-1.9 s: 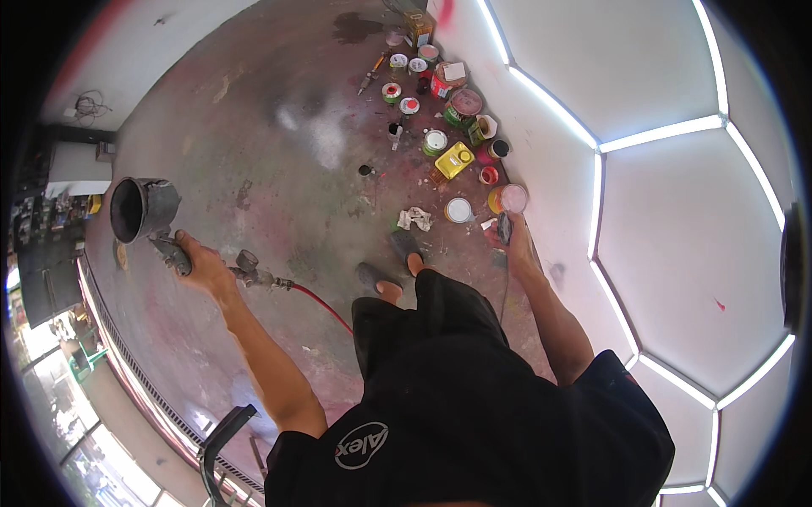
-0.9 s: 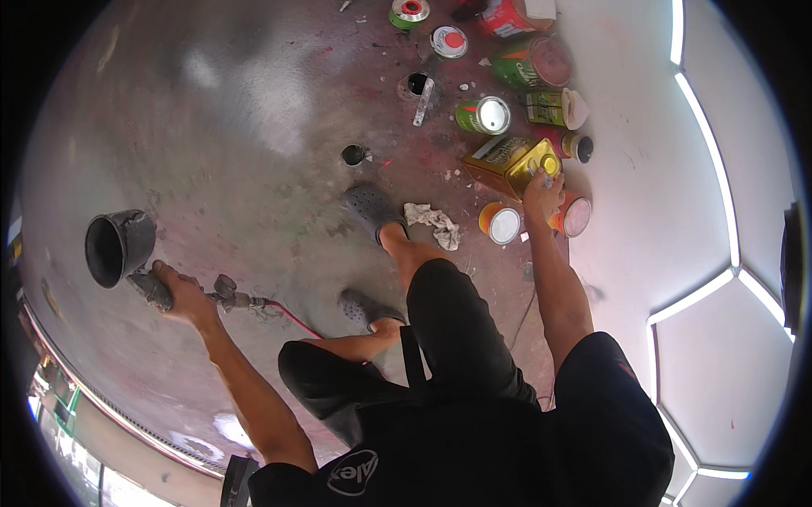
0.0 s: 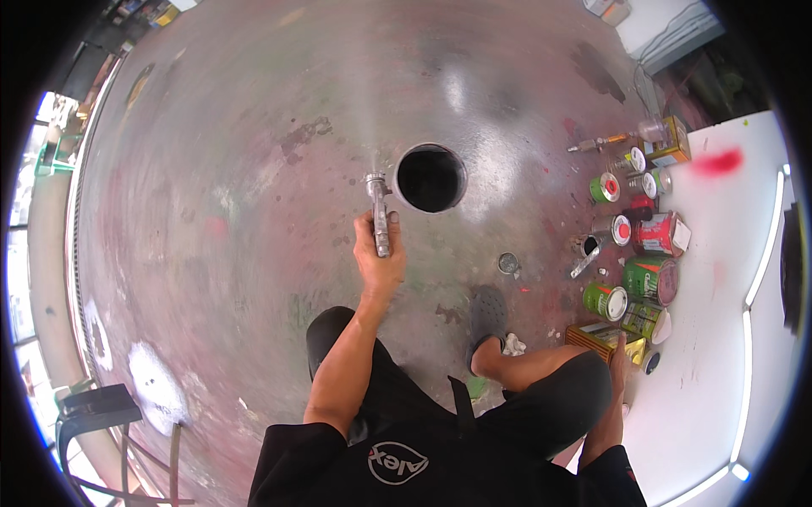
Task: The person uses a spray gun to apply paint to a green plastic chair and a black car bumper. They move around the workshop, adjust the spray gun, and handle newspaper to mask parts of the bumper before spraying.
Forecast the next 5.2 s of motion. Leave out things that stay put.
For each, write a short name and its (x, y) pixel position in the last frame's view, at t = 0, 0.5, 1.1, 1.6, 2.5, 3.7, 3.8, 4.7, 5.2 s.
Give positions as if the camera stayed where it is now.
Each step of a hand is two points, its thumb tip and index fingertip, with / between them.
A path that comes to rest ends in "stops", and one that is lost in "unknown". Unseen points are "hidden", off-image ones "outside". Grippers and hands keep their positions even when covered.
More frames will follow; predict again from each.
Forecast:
metal spray gun with paint cup: (387, 200) (398, 200) (442, 219) (514, 282) (519, 296) (438, 243) (433, 243) (439, 259) (432, 259)
yellow rectangular thinner can: (604, 343) (604, 343) (604, 343) (576, 348) (585, 341) stops
left hand: (393, 214)/(383, 221) (403, 214)/(388, 213) (444, 238)/(433, 225) (489, 299)/(496, 272) (491, 309)/(505, 278) (437, 265)/(435, 253) (433, 260)/(431, 249) (434, 275)/(428, 257) (426, 274)/(418, 257)
right hand: (622, 334)/(634, 364) (615, 338)/(631, 359) (600, 358)/(627, 358) (568, 382)/(593, 346) (574, 384)/(589, 340) (578, 365)/(623, 356) (579, 364)/(624, 357) (517, 357)/(509, 371) (523, 357)/(520, 359)

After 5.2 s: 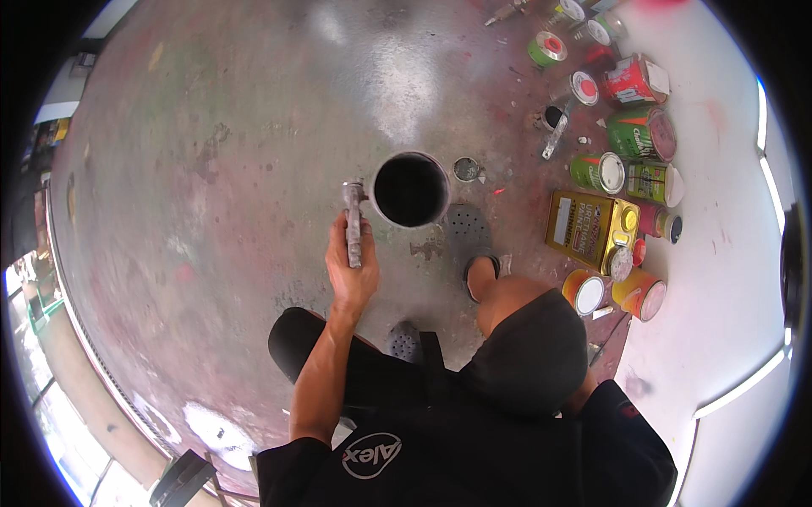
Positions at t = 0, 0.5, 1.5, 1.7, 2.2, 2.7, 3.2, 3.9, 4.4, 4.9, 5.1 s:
metal spray gun with paint cup: (363, 209) (368, 207) (357, 214) (357, 214) (301, 219) (276, 218) (309, 206) (354, 206) (312, 206) (328, 196) (322, 210)
round paint-stained cup lid: (620, 262) (620, 262) (620, 262) (620, 262) (620, 262) (620, 262) (620, 262) (620, 262) (621, 263) (632, 262) (621, 185)
crumpled white rag: (517, 267) (517, 267) (517, 267) (517, 267) (511, 267) (505, 267) (456, 181) (422, 157) (515, 250) stops
left hand: (362, 229)/(348, 214) (371, 235)/(358, 218) (365, 239)/(350, 221) (364, 232)/(345, 220) (320, 221)/(310, 217) (296, 220)/(298, 222) (327, 212)/(320, 203) (363, 219)/(356, 208) (327, 216)/(320, 216) (339, 209)/(319, 206) (333, 226)/(307, 220)
right hand: (529, 265)/(528, 268) (530, 262)/(533, 253) (518, 244)/(525, 231) (521, 238)/(528, 225) (512, 249)/(518, 240) (495, 269)/(525, 273) (471, 178)/(456, 146) (415, 144)/(416, 158) (586, 267)/(612, 264) (618, 257)/(636, 257) (607, 196)/(637, 165)

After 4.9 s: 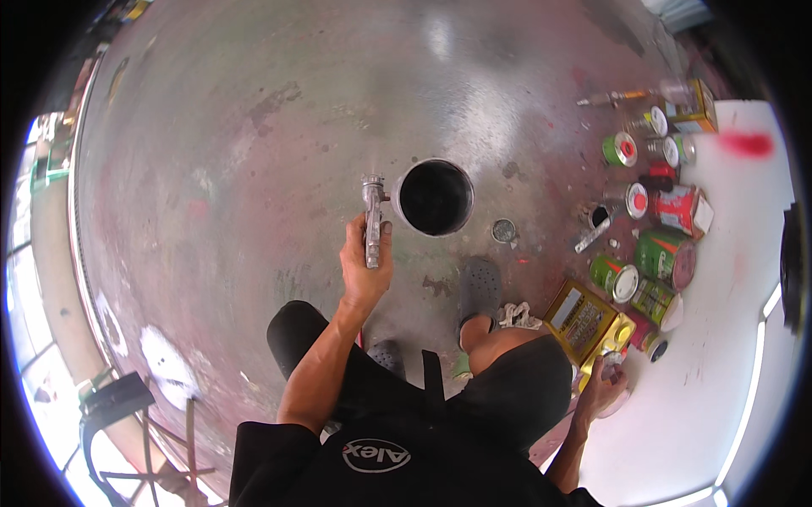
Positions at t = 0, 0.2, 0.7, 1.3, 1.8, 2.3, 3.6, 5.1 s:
metal spray gun with paint cup: (382, 209) (371, 220) (324, 378) hidden hidden hidden outside outside
round paint-stained cup lid: (612, 368) (634, 311) hidden hidden hidden hidden outside outside
left hand: (387, 226)/(369, 214) (376, 240)/(354, 223) (357, 430)/(273, 375) unknown
right hand: (602, 358)/(616, 364) (618, 314)/(653, 298) unknown

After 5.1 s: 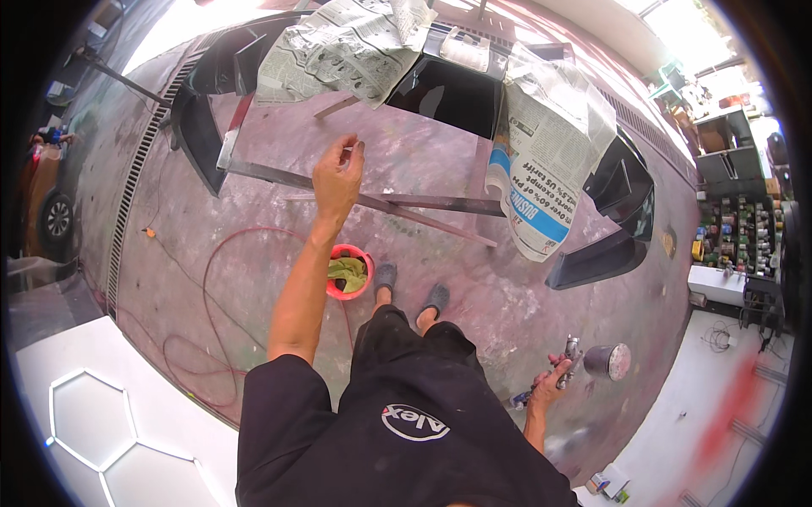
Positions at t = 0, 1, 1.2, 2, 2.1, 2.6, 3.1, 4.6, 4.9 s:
metal spray gun with paint cup: (575, 360) (604, 365) (606, 362) (599, 366) (597, 365) (595, 366) (587, 364) (580, 363) (581, 357)
round paint-stained cup lid: (619, 361) (660, 378) (662, 375) (653, 373) (651, 373) (647, 372) (640, 370) (633, 366) (633, 358)
newspaper sheet with crossword: (345, 51) (346, 52) (345, 53) (344, 52) (344, 50) (346, 49) (346, 48) (350, 34) (347, 33)
left hand: (361, 147)/(355, 138) (375, 113)/(374, 105) (374, 109)/(374, 102) (368, 99)/(366, 92) (368, 96)/(365, 90) (366, 89)/(362, 88) (360, 93)/(363, 88) (385, 47)/(385, 48) (360, 40)/(361, 42)
right hand: (569, 361)/(559, 354) (599, 372)/(589, 358) (599, 370)/(590, 356) (593, 369)/(583, 360) (591, 370)/(582, 359) (588, 369)/(577, 360) (580, 368)/(569, 360) (573, 364)/(562, 358) (573, 360)/(562, 353)

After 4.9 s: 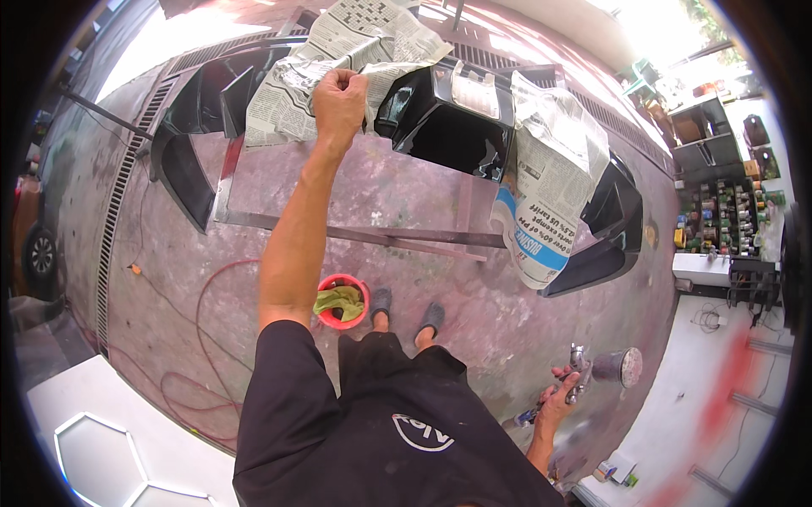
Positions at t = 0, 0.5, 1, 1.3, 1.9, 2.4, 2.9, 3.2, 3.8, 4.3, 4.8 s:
metal spray gun with paint cup: (584, 370) (581, 370) (577, 366) (574, 366) (569, 370) (562, 368) (564, 374) (572, 409) (572, 424) (576, 400) (598, 365)
round paint-stained cup lid: (631, 366) (627, 366) (621, 358) (618, 356) (611, 361) (604, 358) (603, 366) (609, 406) (607, 424) (611, 399) (638, 366)
newspaper sheet with crossword: (343, 66) (319, 70) (274, 115) (265, 112) (214, 124) (178, 251) (365, 315) (451, 308) (503, 326) (520, 299) (520, 299)
left hand: (359, 75)/(359, 77) (310, 112)/(304, 105) (297, 174)/(299, 151) (251, 184)/(270, 158) (166, 114)/(155, 114) (144, 307)/(115, 302) (344, 337)/(331, 329) (431, 323)/(417, 309) (500, 349)/(494, 324) (496, 321)/(492, 316) (489, 197)/(475, 184)
right hand: (577, 374)/(565, 368) (575, 374)/(562, 369) (569, 370)/(559, 367) (568, 369)/(557, 366) (561, 372)/(551, 369) (556, 369)/(541, 367) (557, 376)/(547, 373) (567, 411)/(558, 407) (568, 424)/(558, 422) (571, 402)/(561, 398) (592, 369)/(581, 362)

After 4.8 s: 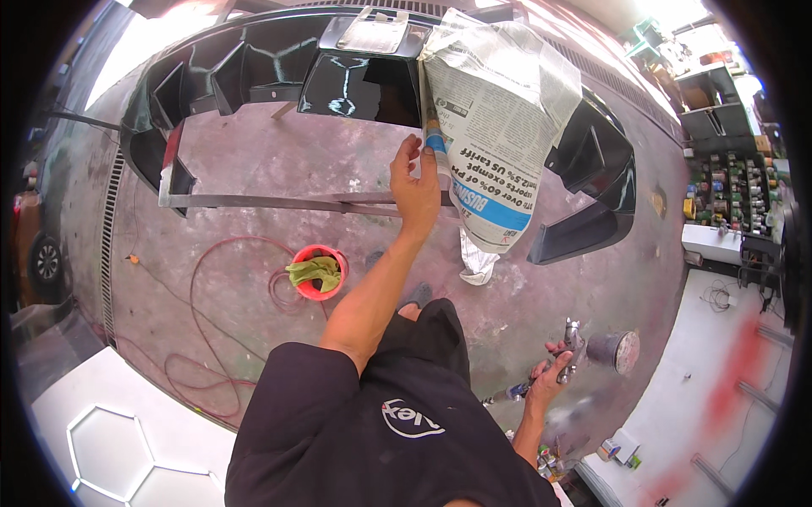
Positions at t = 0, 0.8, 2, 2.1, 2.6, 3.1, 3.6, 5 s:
metal spray gun with paint cup: (580, 347) (613, 296) (616, 281) (615, 281) (610, 269) (609, 264) (608, 259) (606, 247)
round paint-stained cup lid: (628, 352) (666, 285) (665, 268) (664, 265) (658, 253) (657, 245) (655, 238) (648, 220)
newspaper sheet with blue banner: (497, 124) (496, 121) (497, 117) (498, 116) (498, 115) (499, 112) (498, 113) (496, 106)
left hand: (427, 149)/(413, 137) (424, 144)/(420, 140) (422, 135)/(424, 137) (421, 136)/(423, 137) (430, 141)/(419, 143) (420, 134)/(415, 135) (423, 129)/(422, 130) (425, 125)/(425, 126)
right hand: (571, 353)/(560, 342) (612, 304)/(597, 296) (613, 288)/(598, 282) (612, 286)/(598, 281) (607, 277)/(593, 271) (607, 271)/(593, 266) (607, 266)/(593, 262) (605, 254)/(590, 251)

